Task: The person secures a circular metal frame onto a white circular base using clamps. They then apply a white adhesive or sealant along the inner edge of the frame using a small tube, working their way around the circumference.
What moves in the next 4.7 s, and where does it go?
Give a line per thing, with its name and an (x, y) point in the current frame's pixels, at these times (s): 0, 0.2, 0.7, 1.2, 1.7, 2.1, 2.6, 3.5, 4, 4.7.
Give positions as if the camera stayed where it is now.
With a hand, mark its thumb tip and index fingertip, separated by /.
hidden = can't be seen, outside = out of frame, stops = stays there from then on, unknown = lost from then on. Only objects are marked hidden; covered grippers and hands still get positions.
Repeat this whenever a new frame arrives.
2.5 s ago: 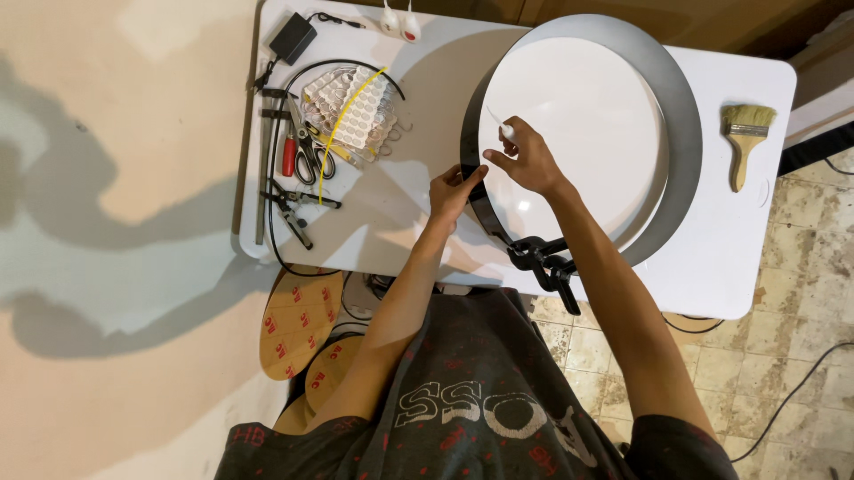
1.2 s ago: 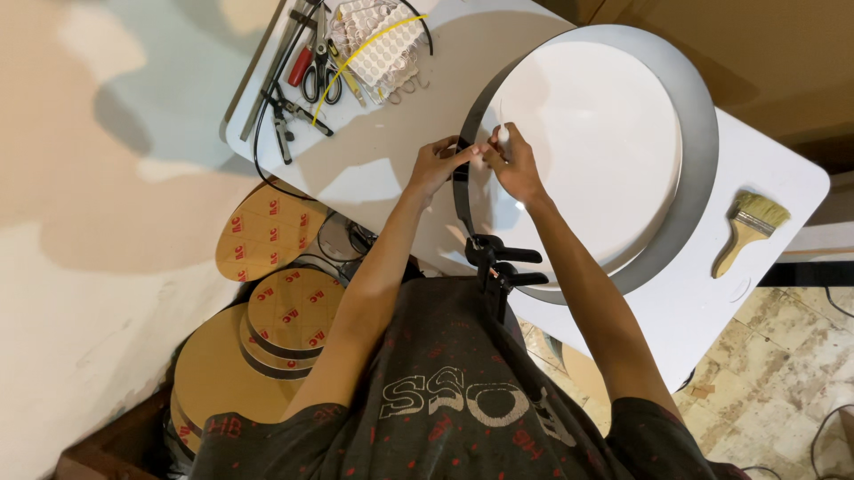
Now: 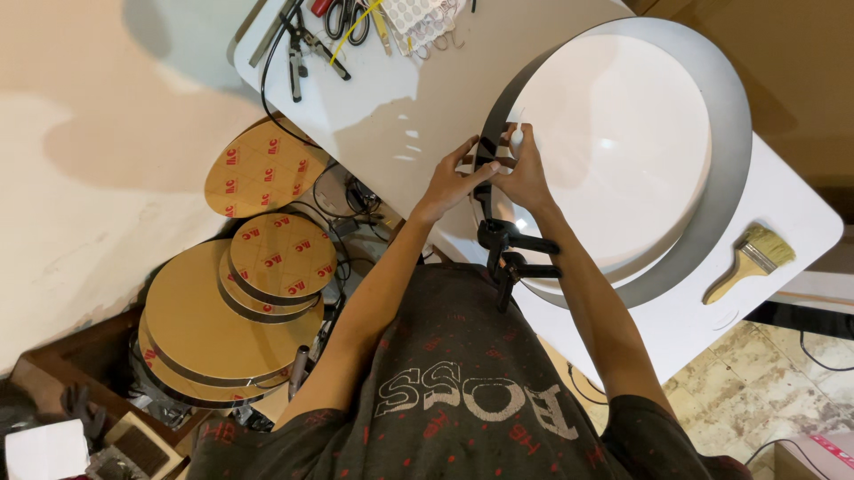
left hand: (501, 161)/(477, 136) (501, 163)/(477, 139) (506, 184)/(481, 138) stops

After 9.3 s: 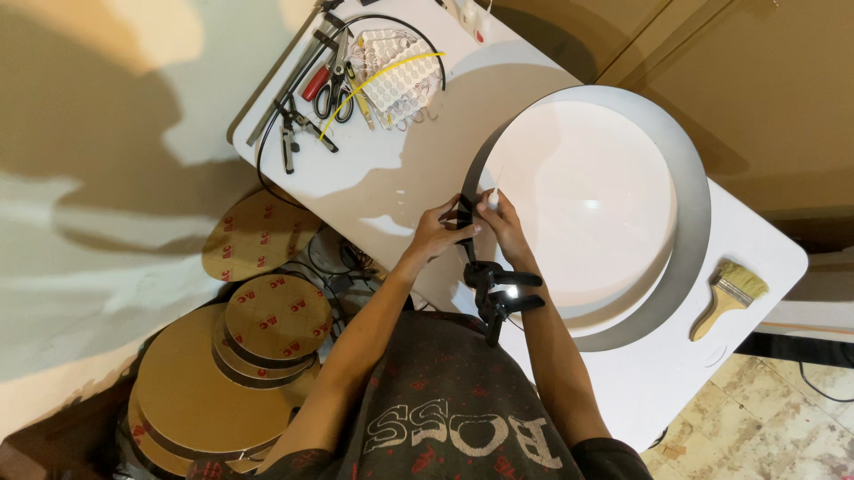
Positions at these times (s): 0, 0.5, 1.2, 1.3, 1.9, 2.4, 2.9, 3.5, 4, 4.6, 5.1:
small white glue bottle: (494, 199) (494, 205) (511, 218) (511, 219) (513, 209) (509, 205) (505, 198) (507, 199) (500, 198) stops
right hand: (479, 200)/(481, 205) (478, 218)/(482, 212) (511, 230)/(503, 215) (515, 227)/(507, 213) (517, 214)/(512, 203) (502, 215)/(507, 202) (493, 196)/(485, 202) (492, 196)/(486, 202) (487, 194)/(482, 201) (489, 193)/(483, 200) (492, 202)/(485, 201)

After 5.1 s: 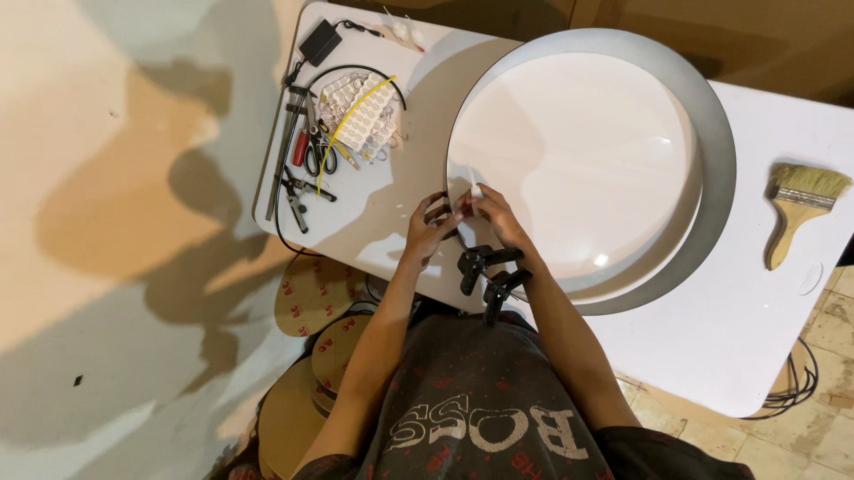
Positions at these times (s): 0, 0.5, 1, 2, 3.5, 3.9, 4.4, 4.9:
small white glue bottle: (476, 192) (498, 199) (497, 183) (492, 183) (525, 184) (524, 200) (524, 199) (530, 203)
left hand: (461, 214)/(439, 194) (460, 210)/(433, 196) (459, 209)/(433, 198) (461, 206)/(433, 197) (461, 203)/(433, 194) (463, 204)/(437, 193) (466, 201)/(459, 193) (470, 206)/(462, 192)
right hand: (472, 198)/(465, 199) (497, 204)/(491, 190) (497, 192)/(486, 183) (493, 186)/(484, 179) (524, 192)/(523, 179) (519, 205)/(527, 193) (519, 208)/(520, 194) (515, 209)/(510, 204)

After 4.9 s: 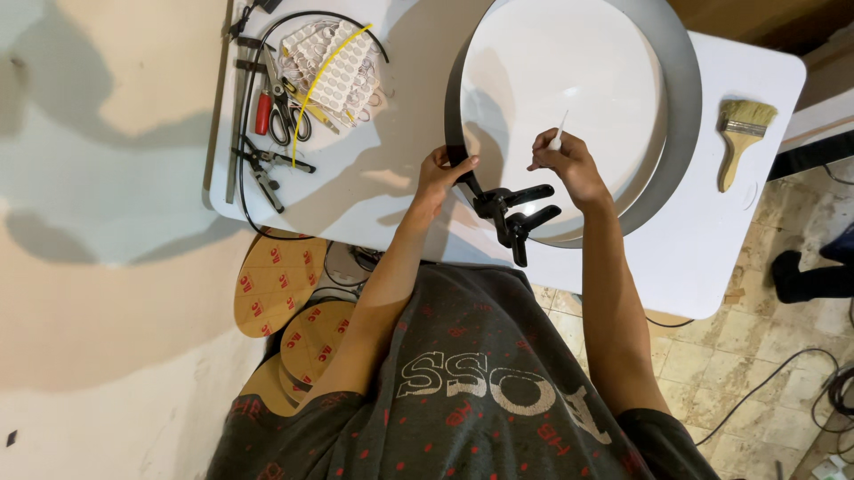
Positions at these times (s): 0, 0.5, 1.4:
small white glue bottle: (555, 144) (503, 133) (472, 129)
left hand: (476, 159)/(456, 148) (478, 169)/(456, 157) (475, 175)/(439, 140)
right hand: (539, 152)/(534, 148) (491, 144)/(495, 152) (455, 154)/(463, 139)

